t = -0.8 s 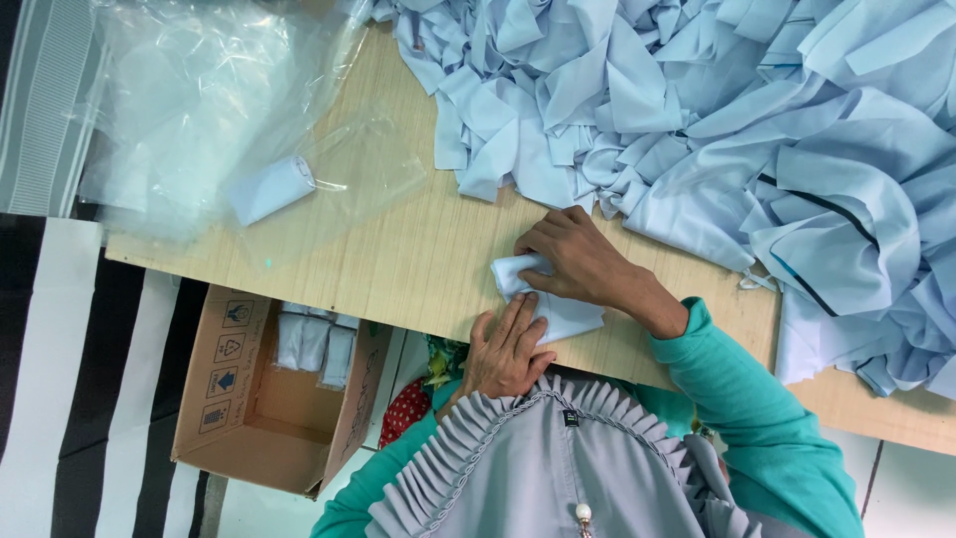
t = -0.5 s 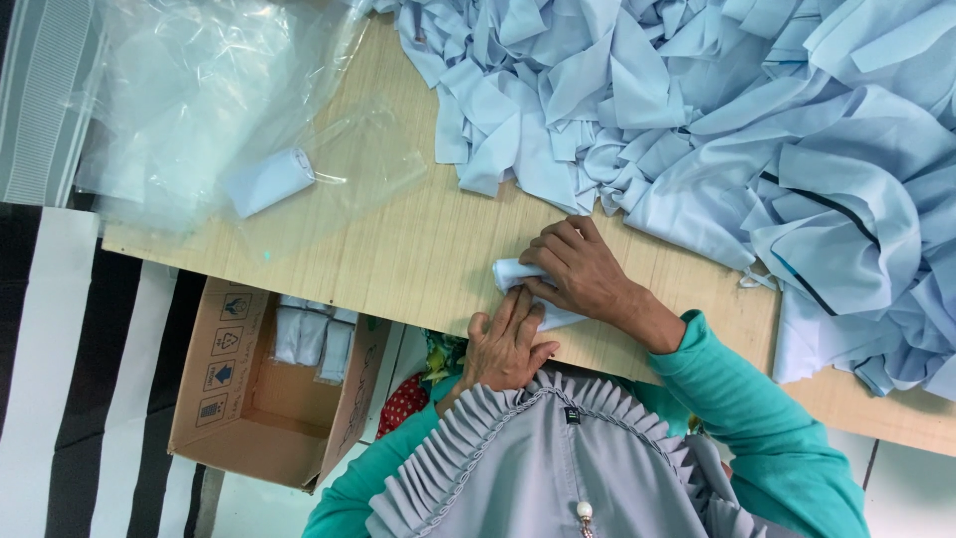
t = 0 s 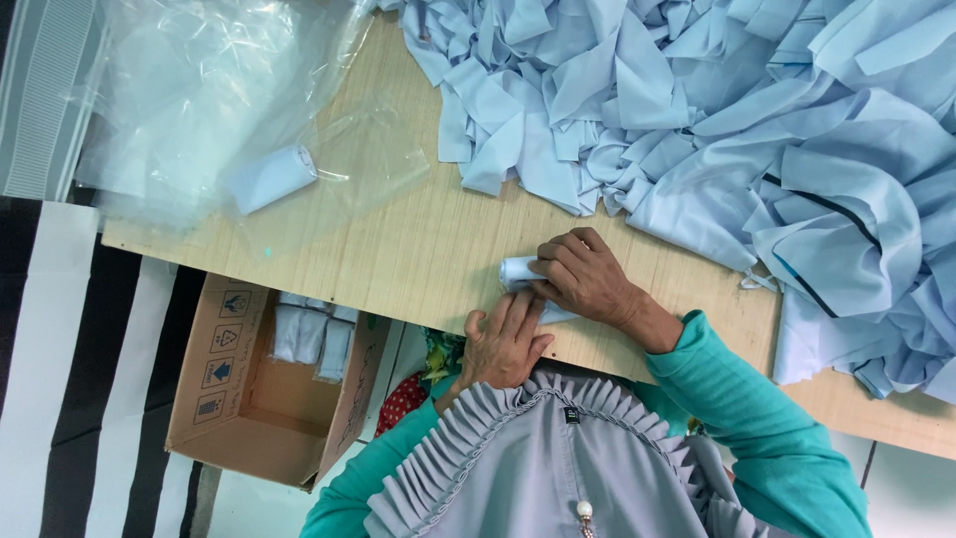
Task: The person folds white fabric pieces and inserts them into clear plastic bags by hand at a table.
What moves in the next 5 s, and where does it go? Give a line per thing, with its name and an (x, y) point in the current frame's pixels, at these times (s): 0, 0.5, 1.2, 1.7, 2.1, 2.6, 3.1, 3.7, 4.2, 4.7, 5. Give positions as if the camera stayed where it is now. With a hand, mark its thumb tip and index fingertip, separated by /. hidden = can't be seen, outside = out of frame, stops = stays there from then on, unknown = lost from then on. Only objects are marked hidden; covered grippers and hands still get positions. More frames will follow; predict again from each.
white fabric piece: (538, 281) (531, 281) (541, 276) (545, 285) (548, 289) (559, 308) (559, 317) (566, 219) (562, 242) (560, 254) (563, 262)
left hand: (554, 338)/(539, 301) (550, 342)/(542, 307) (548, 336)/(546, 299) (554, 341)/(555, 302) (551, 340)/(556, 309) (542, 334)/(534, 304) (552, 350)/(553, 335) (576, 189)/(575, 191) (573, 219)/(570, 177) (579, 231)/(579, 188) (583, 241)/(576, 175)
right hand: (528, 275)/(540, 266) (532, 297)/(537, 290) (543, 294)/(541, 288) (536, 287)/(537, 254) (546, 296)/(545, 269) (556, 318)/(561, 311) (559, 333)/(565, 321) (553, 213)/(574, 170) (586, 206)/(585, 178) (577, 208)/(574, 205) (572, 212)/(575, 218)

